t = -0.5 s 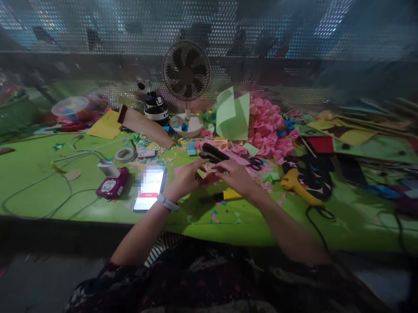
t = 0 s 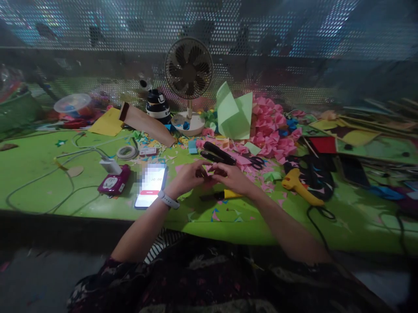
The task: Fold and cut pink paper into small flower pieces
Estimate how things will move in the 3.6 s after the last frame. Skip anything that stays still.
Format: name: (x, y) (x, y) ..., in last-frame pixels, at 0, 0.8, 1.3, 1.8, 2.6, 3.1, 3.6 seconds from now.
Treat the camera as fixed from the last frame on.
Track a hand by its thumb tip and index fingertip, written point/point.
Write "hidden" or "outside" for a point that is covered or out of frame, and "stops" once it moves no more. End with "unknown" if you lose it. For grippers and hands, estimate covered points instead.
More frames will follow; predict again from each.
folded pink paper flower: (208, 170) (212, 168) (212, 161) (214, 164) (211, 164) stops
left hand: (208, 179)/(213, 167) (206, 162)/(209, 168) (210, 162)/(211, 161) (213, 167)/(214, 163) stops
right hand: (210, 176)/(208, 172) (219, 160)/(215, 159) (222, 158)/(221, 159) (220, 159)/(221, 161) (216, 160)/(218, 163) stops

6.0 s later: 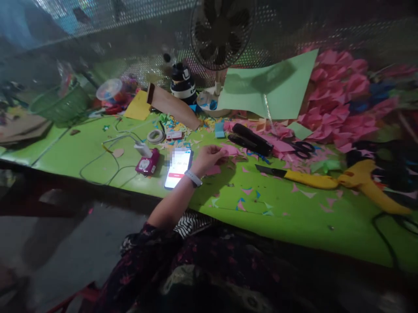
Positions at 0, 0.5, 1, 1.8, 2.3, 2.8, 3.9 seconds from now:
folded pink paper flower: (229, 150) (227, 149) (219, 148) (222, 157) stops
black stapler: (251, 140) (249, 139) (233, 152) (232, 160) (225, 161) stops
left hand: (228, 149)/(226, 153) (228, 149)/(222, 153) (218, 148)/(216, 151) (224, 156)/(222, 157) (224, 158)/(220, 157) stops

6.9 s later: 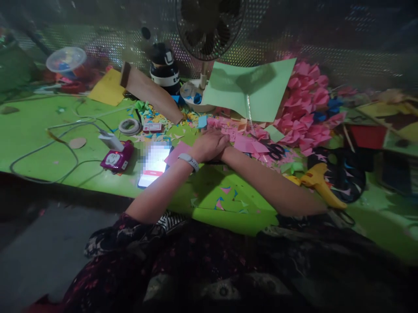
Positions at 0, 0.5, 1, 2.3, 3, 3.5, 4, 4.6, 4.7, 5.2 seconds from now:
folded pink paper flower: hidden (203, 153) (206, 146) (210, 146) (213, 149) (213, 155) (214, 143) (214, 147) stops
black stapler: hidden (220, 155) (226, 140) stops
left hand: (226, 136)/(227, 140) (199, 148)/(198, 144) (203, 150)/(201, 140) (207, 147)/(205, 135) (210, 152)/(209, 140) (210, 154)/(209, 146) (211, 151)/(209, 137) (207, 147)/(208, 142) stops

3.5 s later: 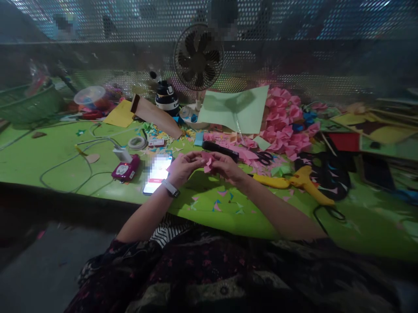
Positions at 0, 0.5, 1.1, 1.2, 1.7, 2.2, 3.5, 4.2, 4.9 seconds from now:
folded pink paper flower: (208, 163) (208, 153) (209, 156) (209, 156) (209, 157) (208, 157) (206, 155) (206, 157) (206, 152)
left hand: (205, 161)/(205, 155) (206, 159)/(205, 148) (202, 155)/(204, 152) (202, 156)/(204, 152) (204, 158)/(205, 154) (202, 157)/(202, 153) (203, 157)/(206, 152) (203, 157)/(206, 154) (200, 154)/(202, 150)
right hand: (207, 164)/(204, 159) (208, 159)/(210, 150) (211, 158)/(211, 150) (211, 157)/(211, 150) (211, 160)/(211, 150) (212, 158)/(211, 150) (212, 157)/(206, 154) (210, 158)/(204, 153) (216, 154)/(213, 157)

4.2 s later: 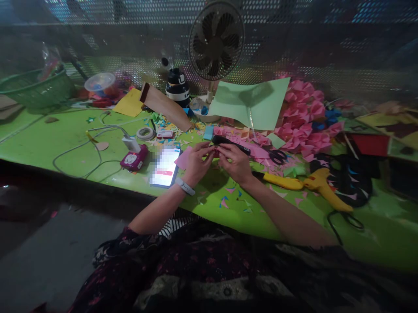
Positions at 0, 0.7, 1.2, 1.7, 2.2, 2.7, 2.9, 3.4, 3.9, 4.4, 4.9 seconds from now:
folded pink paper flower: (216, 151) (216, 146) (234, 166) (225, 156) (223, 152) (224, 153) (224, 154) (228, 152) (225, 156) (226, 155) (224, 158)
left hand: (213, 152)/(216, 148) (211, 148)/(213, 144) (223, 167)/(230, 160) (218, 156)/(222, 151) (215, 150)/(218, 147) (217, 150)/(219, 148) (218, 152)/(220, 150) (215, 152)/(218, 143) (216, 152)/(219, 148) (216, 153)/(218, 149) (216, 158)/(221, 157)
right hand: (221, 153)/(214, 148) (227, 150)/(222, 153) unknown

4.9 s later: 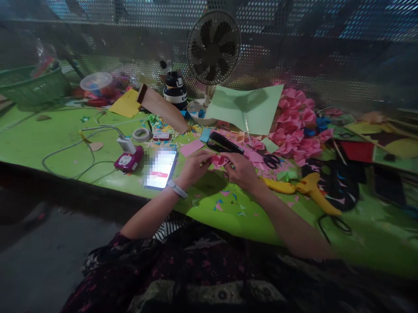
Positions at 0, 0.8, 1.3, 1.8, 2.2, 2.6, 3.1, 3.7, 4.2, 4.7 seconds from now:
left hand: (212, 161)/(217, 160) (213, 162)/(216, 162) (213, 168)/(220, 159) (215, 158)/(215, 156) (215, 155)/(212, 155) (214, 156)/(210, 144) (216, 158)/(217, 152) (215, 158)/(216, 153) (212, 158)/(207, 137) (212, 154)/(210, 148)
right hand: (223, 162)/(217, 157) (219, 163)/(214, 161) (218, 166)/(212, 158) (221, 162)/(217, 147) (223, 160)/(218, 151) (220, 160)/(220, 163) (218, 163)/(214, 165) (226, 158)/(226, 153) (224, 160)/(221, 157) (223, 162)/(220, 162)

